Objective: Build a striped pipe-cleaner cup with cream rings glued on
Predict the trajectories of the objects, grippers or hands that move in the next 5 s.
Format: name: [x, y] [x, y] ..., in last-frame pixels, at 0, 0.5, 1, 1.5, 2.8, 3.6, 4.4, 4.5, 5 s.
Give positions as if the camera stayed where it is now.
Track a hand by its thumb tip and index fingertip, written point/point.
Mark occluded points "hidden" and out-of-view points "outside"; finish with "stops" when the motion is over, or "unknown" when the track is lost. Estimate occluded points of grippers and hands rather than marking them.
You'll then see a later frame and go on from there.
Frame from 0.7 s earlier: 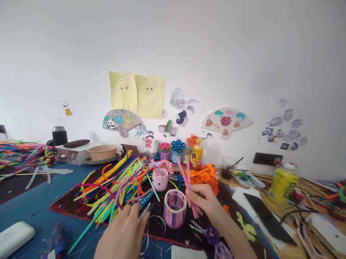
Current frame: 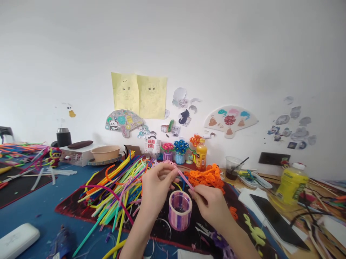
bunch of pink pipe cleaners: [185, 180] [183, 182] [184, 183] [185, 183] [189, 203] [189, 209] [194, 198] [195, 196] [200, 190]
left hand: [179, 170]/[176, 171] [176, 172]/[177, 173] [175, 172]/[176, 173] [177, 171]/[176, 176] [180, 179]/[179, 181] [182, 179]/[177, 186] [174, 170]/[179, 177] [174, 169]/[179, 175] [163, 169]/[166, 168]
right hand: [191, 191]/[197, 204] [193, 191]/[197, 204] [192, 191]/[197, 203] [195, 189]/[198, 202] [194, 212]/[209, 234] [194, 219]/[208, 241] [197, 204]/[208, 230] [196, 202]/[205, 226] [196, 191]/[199, 213]

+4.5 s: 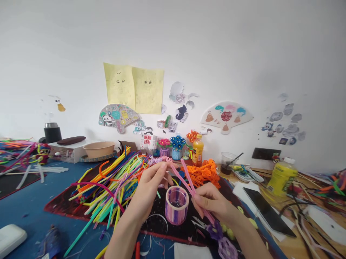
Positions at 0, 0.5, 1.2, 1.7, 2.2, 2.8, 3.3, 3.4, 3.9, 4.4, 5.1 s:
bunch of pink pipe cleaners: [192, 191] [197, 186] [185, 191] [187, 194] [183, 192] [184, 190] [195, 195] [195, 195] [197, 200] stops
left hand: [171, 165]/[176, 170] [159, 165]/[163, 164] [182, 172]/[177, 182] [188, 179]/[183, 189] [180, 174]/[174, 183] [182, 179]/[178, 192] [185, 187]/[187, 182] [187, 189]/[189, 180] [190, 192]/[194, 182] [191, 191]/[194, 183] [193, 192]/[192, 184]
right hand: [193, 198]/[202, 221] [194, 186]/[196, 208] [186, 196]/[193, 219] [184, 193]/[183, 205] [183, 199]/[188, 213] [184, 196]/[187, 209] [188, 196]/[198, 210] [188, 197]/[199, 209] [189, 195]/[199, 210] [192, 192]/[200, 209] [198, 192]/[203, 209]

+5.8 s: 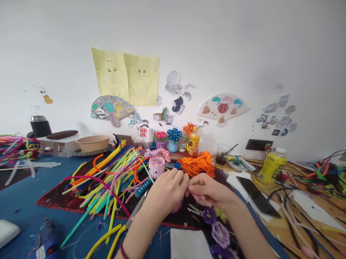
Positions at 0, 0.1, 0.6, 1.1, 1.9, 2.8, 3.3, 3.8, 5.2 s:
bunch of pink pipe cleaners: [194, 195] [194, 195] [194, 197] [191, 193] [190, 194] [186, 196] [188, 198] [187, 194] [185, 193]
left hand: [185, 184]/[185, 182] [183, 185]/[184, 182] [183, 185]/[183, 186] [181, 185]/[187, 181] [182, 182]/[187, 184] [183, 178]/[175, 193] [185, 179]/[178, 194] [188, 183]/[185, 190] [136, 181]/[140, 183]
right hand: [189, 190]/[194, 199] [188, 189]/[194, 199] [187, 189]/[192, 200] [186, 192]/[193, 202] [190, 199]/[195, 211] [183, 199]/[189, 211] [183, 202]/[189, 212] [182, 201]/[191, 212] [181, 199]/[189, 210]

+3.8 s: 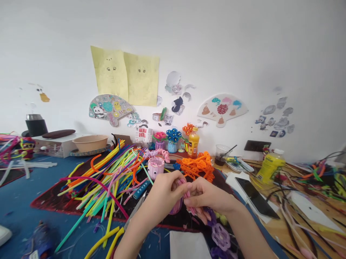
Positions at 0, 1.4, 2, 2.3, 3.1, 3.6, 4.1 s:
bunch of pink pipe cleaners: [188, 196] [185, 195] [185, 195] [184, 190] [183, 183] [179, 181] [182, 179]
single pink pipe cleaner: hidden hidden hidden [144, 173] [175, 173] [182, 174] [178, 185]
left hand: [189, 185]/[185, 191] [135, 182]/[139, 184] [138, 171]/[139, 175] [149, 158]/[147, 167] [175, 172]/[172, 178] [177, 175]/[180, 181] [176, 173]/[178, 180]
right hand: [183, 203]/[192, 214] [182, 201]/[189, 212] [180, 201]/[187, 210] [180, 194]/[187, 204] [178, 183]/[184, 196] [174, 186]/[176, 195] [183, 170]/[172, 180]

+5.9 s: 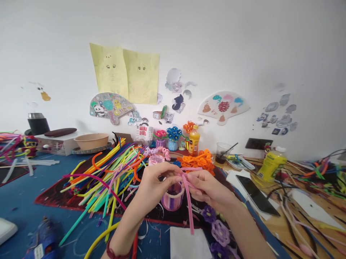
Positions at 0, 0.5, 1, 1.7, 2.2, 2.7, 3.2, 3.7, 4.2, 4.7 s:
bunch of pink pipe cleaners: [189, 174] [188, 172] [183, 167] [181, 169] [181, 167] [180, 168] [183, 168] stops
single pink pipe cleaner: [189, 201] [190, 192] [182, 186] [172, 185] [173, 171] [171, 170] [176, 172] [178, 165] [181, 161] [179, 162]
left hand: [185, 177]/[182, 176] [177, 172]/[178, 170] [170, 167]/[171, 165] [171, 167]/[172, 171] [173, 163]/[172, 165] [171, 163]/[169, 165] [174, 170]/[175, 173] [175, 173]/[179, 180] [179, 173]/[176, 166] [180, 173]/[177, 168]
right hand: [187, 175]/[190, 190] [198, 165]/[185, 168] [185, 177]/[185, 168] [186, 174]/[183, 170] [185, 174]/[187, 170] [184, 175]/[184, 168] [187, 166]/[184, 168] [186, 169]/[184, 170] [186, 167]/[185, 170] [184, 170]/[184, 171]

